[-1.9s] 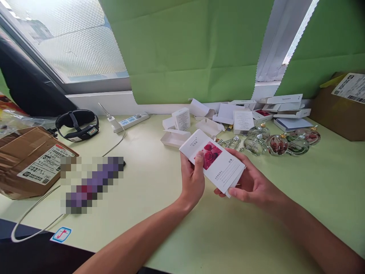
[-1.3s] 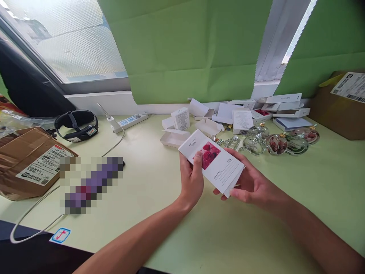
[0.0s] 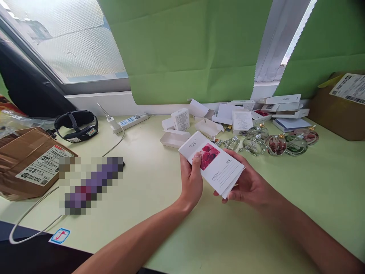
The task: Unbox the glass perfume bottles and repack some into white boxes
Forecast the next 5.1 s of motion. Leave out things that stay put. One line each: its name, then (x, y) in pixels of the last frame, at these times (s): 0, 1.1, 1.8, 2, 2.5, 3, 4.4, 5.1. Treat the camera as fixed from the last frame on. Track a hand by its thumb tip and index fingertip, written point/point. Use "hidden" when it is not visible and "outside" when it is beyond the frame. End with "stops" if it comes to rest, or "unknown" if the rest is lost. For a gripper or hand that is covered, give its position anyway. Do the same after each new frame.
white perfume box with rose picture: (212, 164) (215, 166) (218, 167) (225, 178) (240, 195) (239, 191) (180, 167) (180, 167)
pink glass perfume bottle: (276, 145) (276, 145) (276, 145) (276, 145) (282, 146) (279, 145) (244, 165) (238, 174)
left hand: (198, 153)/(197, 149) (203, 154)/(200, 150) (205, 156)/(205, 151) (215, 162)/(215, 159) (239, 185)/(229, 177) (244, 201)/(238, 177) (228, 170)/(234, 160) (224, 162)/(226, 161)
right hand: (229, 197)/(225, 151) (228, 193)/(226, 154) (238, 189)/(229, 151) (275, 161)/(250, 146) (279, 141)/(289, 142) (275, 143)/(278, 151) (256, 166)/(245, 155) (253, 176)/(239, 164)

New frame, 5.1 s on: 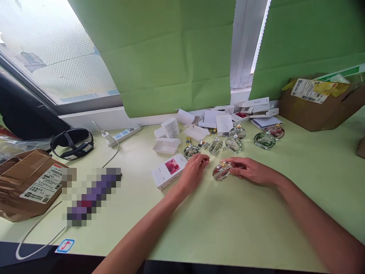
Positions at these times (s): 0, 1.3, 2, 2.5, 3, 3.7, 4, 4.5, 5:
pink glass perfume bottle: (222, 170) (218, 171) (217, 173) (217, 178) stops
small gold spray nozzle: hidden (231, 155) (231, 157) (231, 161) (223, 175) (217, 171) stops
left hand: (208, 162)/(211, 161) (222, 182)/(219, 156) (216, 182)/(224, 158) (227, 187)/(218, 159) (219, 179)/(220, 171) (217, 175)/(219, 168) (216, 175)/(221, 167) (216, 175)/(221, 167) (218, 175)/(220, 171)
right hand: (230, 170)/(221, 162) (230, 160)/(230, 156) (228, 160)/(226, 158) (231, 164)/(225, 162) (223, 177)/(215, 174) (221, 174)/(218, 167) (224, 173)/(220, 166) (223, 170)/(221, 165) (223, 186)/(217, 174)

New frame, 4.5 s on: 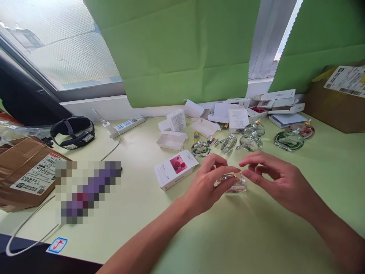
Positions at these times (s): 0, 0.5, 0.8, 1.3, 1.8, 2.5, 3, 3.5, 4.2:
pink glass perfume bottle: (233, 184) (232, 182) (230, 180) (228, 178) (228, 179) (226, 178) (228, 178) (229, 169) (228, 168)
small gold spray nozzle: (237, 175) (233, 174) (231, 170) hidden hidden hidden hidden (231, 162) (230, 160)
left hand: (235, 180)/(241, 171) (237, 181)/(239, 174) (232, 174)/(235, 168) (230, 170)/(232, 167) (228, 171)/(231, 166) (230, 180)/(237, 162) (234, 181)/(236, 163) (223, 169)/(221, 153) (193, 139)/(200, 134)
right hand: (244, 175)/(241, 168) (241, 193)/(234, 178) (238, 184)/(230, 172) (237, 182)/(228, 170) (236, 181)/(228, 170) (235, 180)/(227, 172) (236, 180)/(227, 171) (236, 173)/(228, 161) (231, 175)/(231, 150)

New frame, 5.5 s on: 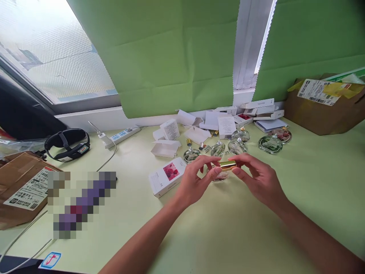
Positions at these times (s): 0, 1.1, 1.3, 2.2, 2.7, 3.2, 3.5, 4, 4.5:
pink glass perfume bottle: (218, 174) (218, 173) (219, 174) (220, 177) (220, 178) (220, 175) (219, 174) (219, 173) (227, 165)
gold perfume cap: (228, 164) (232, 160) (230, 161) (223, 167) (222, 169) (221, 168) (221, 168) (220, 168) (229, 155)
left hand: (220, 169)/(221, 160) (218, 176)/(216, 158) (220, 179)/(217, 159) (223, 181)/(220, 160) (222, 182)/(220, 157) (219, 179)/(222, 159) (219, 180)/(221, 159) (219, 178)/(221, 160) (191, 157)/(186, 161)
right hand: (233, 170)/(230, 162) (236, 165)/(234, 154) (234, 167)/(232, 155) (230, 172)/(222, 164) (226, 185)/(219, 163) (226, 179)/(219, 160) (226, 179)/(218, 161) (226, 179)/(218, 161) (228, 172)/(229, 147)

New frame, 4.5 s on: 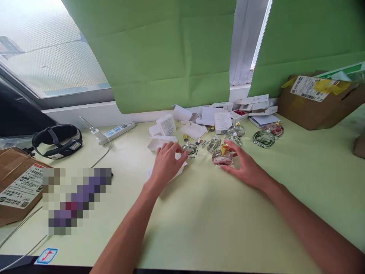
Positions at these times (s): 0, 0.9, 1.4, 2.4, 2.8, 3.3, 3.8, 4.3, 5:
white perfume box with rose picture: (171, 169) (182, 178) (183, 174) (168, 181) stops
white cardboard box insert: (194, 131) (194, 131) (194, 131) (207, 124) (207, 125) (203, 129) (200, 129) (199, 121) (197, 122)
left hand: (188, 152)/(183, 156) (172, 188)/(189, 146) (177, 177)/(189, 149) (173, 150)/(176, 149) (200, 143)/(202, 128) (200, 131)/(209, 119) (196, 125)/(197, 115) (191, 122)/(191, 109) (189, 123)/(190, 112)
right hand: (224, 166)/(225, 142) (244, 132)/(244, 126) (200, 126)/(204, 121) (214, 111)/(215, 116) (210, 117)/(213, 122) unknown

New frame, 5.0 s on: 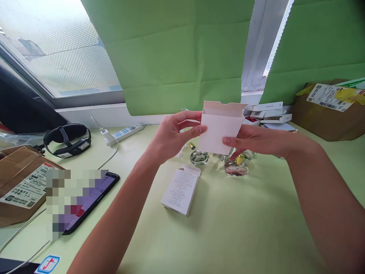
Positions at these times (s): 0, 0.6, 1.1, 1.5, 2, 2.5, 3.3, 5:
white perfume box with rose picture: (181, 190) (181, 190) (181, 190) (181, 190) (186, 193) (204, 176) (205, 168) (203, 166)
white cardboard box insert: (221, 129) (221, 129) (221, 151) (222, 155) (224, 146) (228, 134) (223, 129) (217, 125)
left hand: (210, 129)/(209, 117) (209, 132)/(207, 121) (208, 153)/(207, 142) (195, 162)/(194, 156) (192, 183)/(189, 177) (205, 167)/(212, 166) (205, 164)/(213, 161) (196, 168)/(206, 158)
right hand: (227, 146)/(210, 134) (227, 147)/(213, 145) (228, 157)/(208, 135) (225, 151)/(212, 131) (229, 143)/(219, 121) (238, 130)/(227, 106) (235, 127)/(225, 112) (226, 122)/(228, 106)

